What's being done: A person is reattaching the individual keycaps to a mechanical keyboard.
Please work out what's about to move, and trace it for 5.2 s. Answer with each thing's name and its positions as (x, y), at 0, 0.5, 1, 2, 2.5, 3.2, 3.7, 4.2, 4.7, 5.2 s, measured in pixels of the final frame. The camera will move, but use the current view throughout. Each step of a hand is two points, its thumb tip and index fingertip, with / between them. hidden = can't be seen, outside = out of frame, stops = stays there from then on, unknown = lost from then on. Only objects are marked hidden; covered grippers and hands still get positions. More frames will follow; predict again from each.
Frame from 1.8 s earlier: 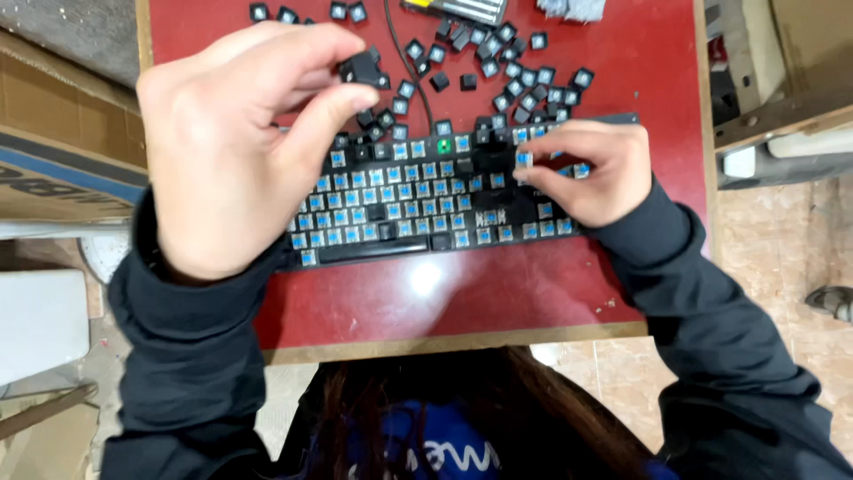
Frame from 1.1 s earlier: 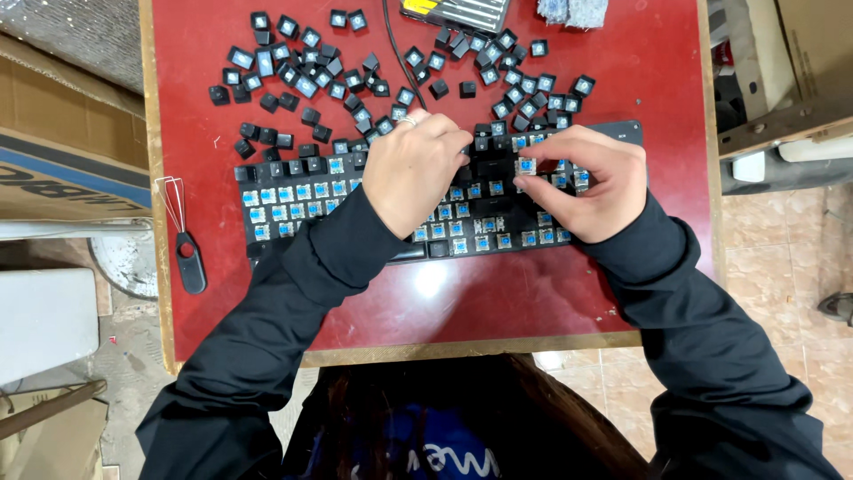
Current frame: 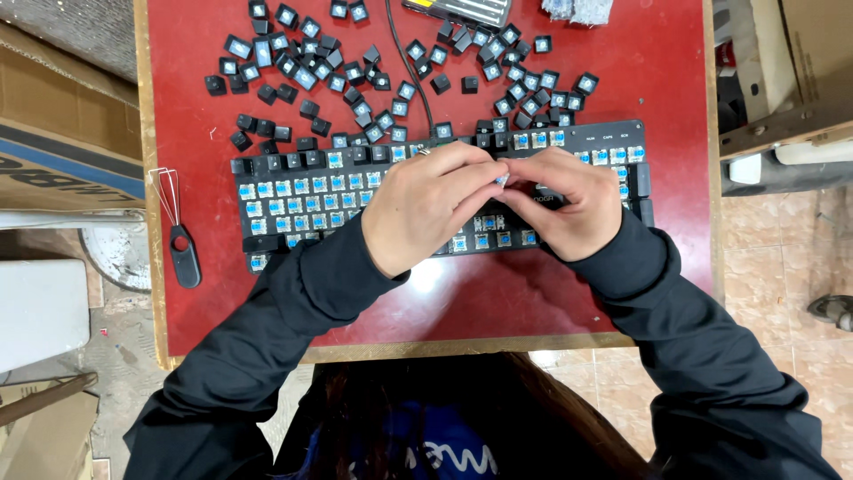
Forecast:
blue keyboard switch: (501, 180) (441, 146) hidden hidden hidden (445, 148) stops
left hand: (496, 181)/(500, 171) (441, 150)/(438, 139) (444, 142)/(431, 149) (469, 144)/(459, 141) (480, 144)/(463, 151) (462, 61)/(475, 36) (462, 38)/(465, 21) (444, 23)/(462, 15) (473, 75)/(473, 53) (449, 46)/(468, 50)
right hand: (498, 190)/(497, 163) (506, 181)/(503, 156) (513, 174)/(506, 162) (522, 172)/(516, 171) (522, 171)/(516, 171) (493, 227)/(483, 221) stops

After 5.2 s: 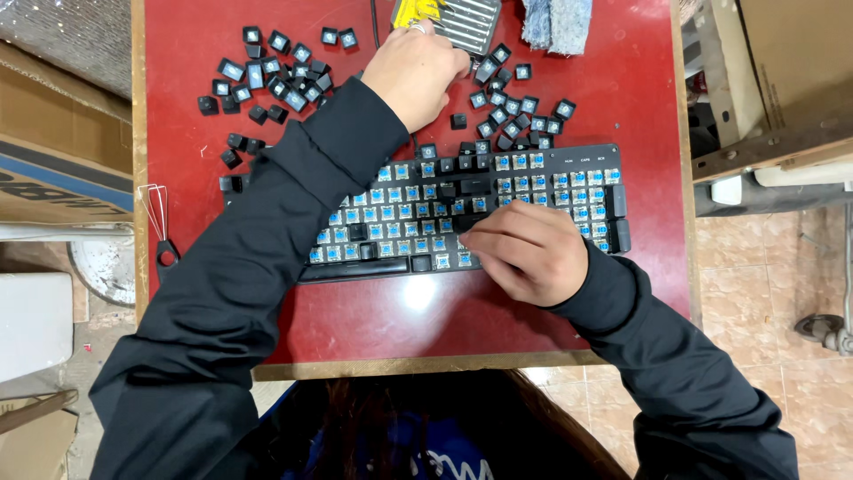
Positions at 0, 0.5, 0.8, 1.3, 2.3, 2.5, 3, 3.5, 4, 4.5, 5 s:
black keycap: hidden (448, 74) (315, 209) (291, 270) (283, 272) stops
left hand: (433, 71)/(452, 75) (448, 77)/(455, 65) (321, 210)/(327, 198) (285, 275)/(282, 262) (302, 178)/(293, 166) (333, 118)/(336, 105) (353, 81)/(354, 68) (366, 94)/(354, 71) (348, 89)/(345, 83) (430, 244)/(434, 258) (446, 257)/(438, 257)
right hand: (476, 242)/(464, 241) (475, 236)/(463, 239) (472, 232)/(467, 232) (476, 219)/(470, 223) (475, 223)/(471, 224) (477, 226)/(472, 225) (478, 229)/(472, 229) (479, 231)/(472, 231) (484, 224)/(480, 226) (488, 224)/(479, 227) (460, 252)/(464, 242)

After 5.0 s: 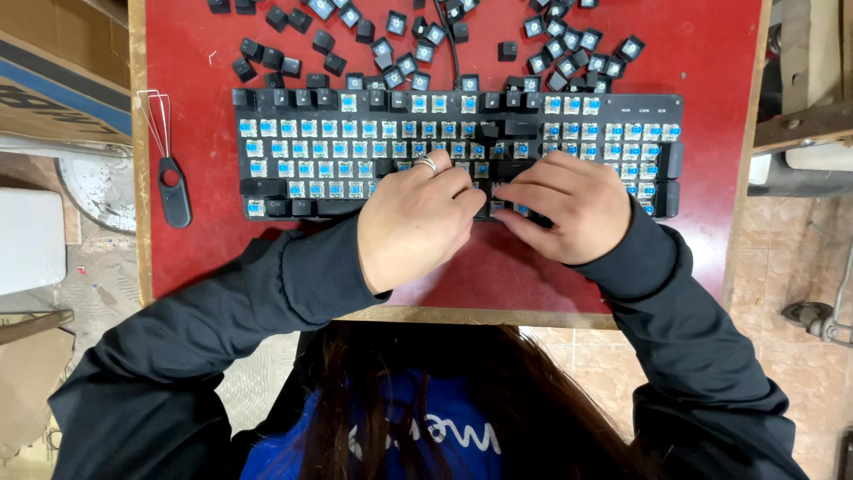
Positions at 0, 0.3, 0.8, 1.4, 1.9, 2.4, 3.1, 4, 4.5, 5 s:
black keycap: hidden hidden hidden hidden outside (478, 31) (478, 115) (504, 179) stops
left hand: (478, 209)/(468, 208) (478, 208)/(473, 206) (466, 214)/(465, 203) (473, 216)/(475, 200) (455, 52)/(452, 38) outside (477, 129)/(495, 90) (469, 223)/(464, 199) (476, 221)/(471, 202) (476, 219)/(471, 202)
right hand: (497, 204)/(502, 194) (487, 211)/(493, 199) (488, 211)/(491, 203) (486, 213)/(490, 203) (487, 215)/(493, 204) (478, 222)/(486, 197) (492, 199)/(499, 170) (506, 184)/(506, 165) stops

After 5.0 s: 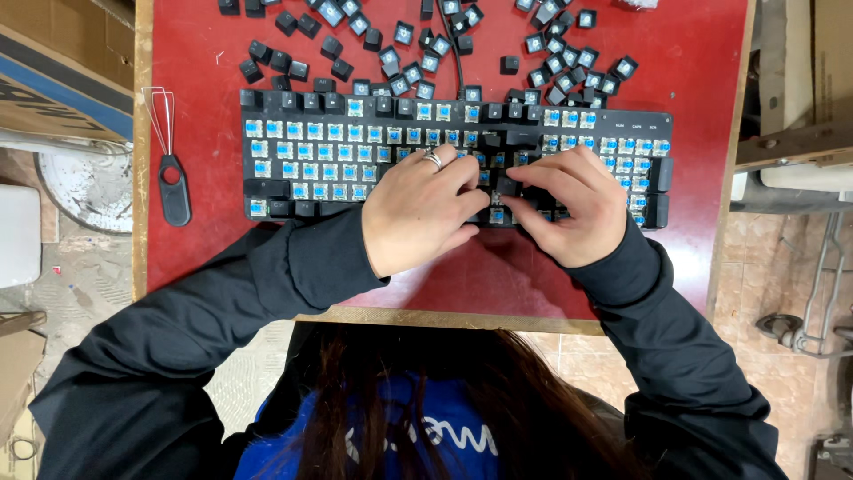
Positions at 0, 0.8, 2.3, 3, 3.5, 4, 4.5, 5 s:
black keycap: (507, 185) (508, 186) (513, 185) (512, 186) (511, 184) (513, 179) (526, 170) (548, 165)
left hand: (474, 224)/(471, 207) (474, 225)/(468, 208) (470, 223)/(467, 209) (472, 223)/(467, 210) (472, 224)/(469, 208) (453, 226)/(475, 203) (452, 223)/(478, 202) (441, 215)/(469, 191)
right hand: (504, 192)/(508, 174) (506, 192)/(509, 173) (512, 189)/(516, 171) (513, 189)/(514, 171) (512, 187)/(515, 170) (514, 185)/(516, 164) (526, 173)/(527, 157) (546, 161)/(553, 144)

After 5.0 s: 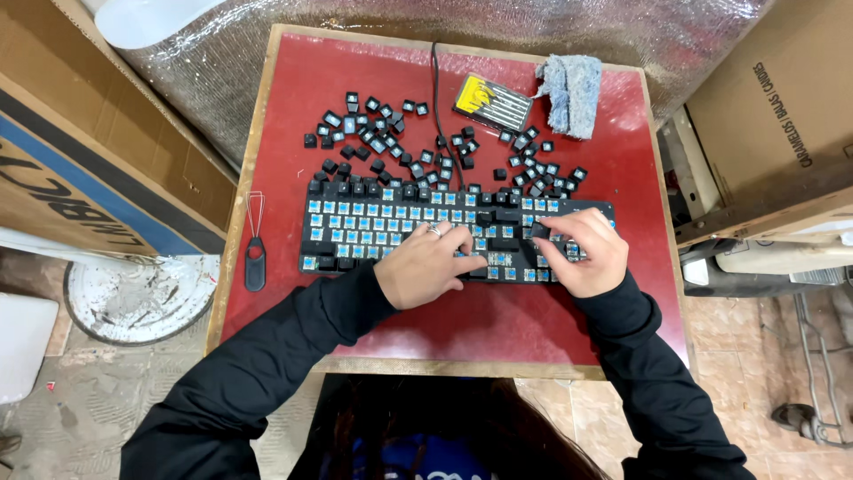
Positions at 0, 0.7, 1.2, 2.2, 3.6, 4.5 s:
left hand: (460, 283)/(481, 262) (483, 283)/(479, 263) (483, 274)/(479, 258) (465, 246)/(463, 234) (424, 202)/(423, 198) (443, 236)/(442, 234)

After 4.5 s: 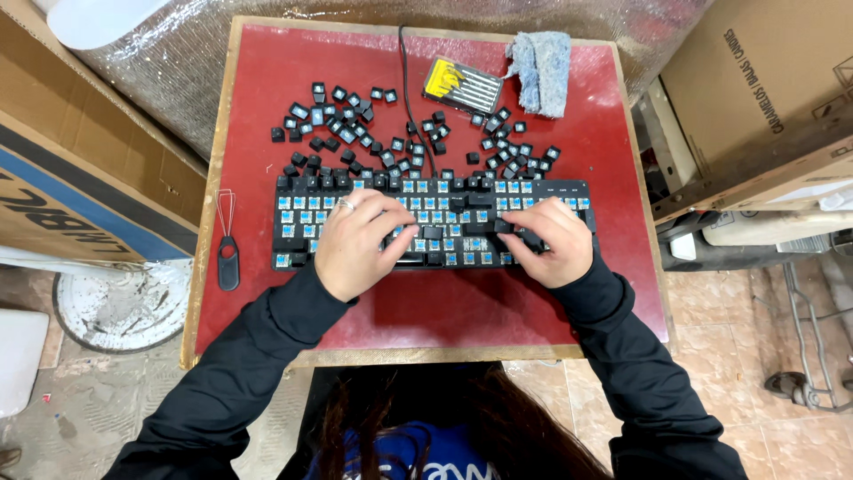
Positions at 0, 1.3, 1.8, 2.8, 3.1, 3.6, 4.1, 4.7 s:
left hand: (413, 225)/(411, 223) (419, 235)/(415, 233) (419, 236)/(417, 235) (418, 237)/(416, 237) (418, 238)/(416, 239) (414, 238)/(414, 240) (415, 237)/(415, 239) (409, 222)/(410, 217)

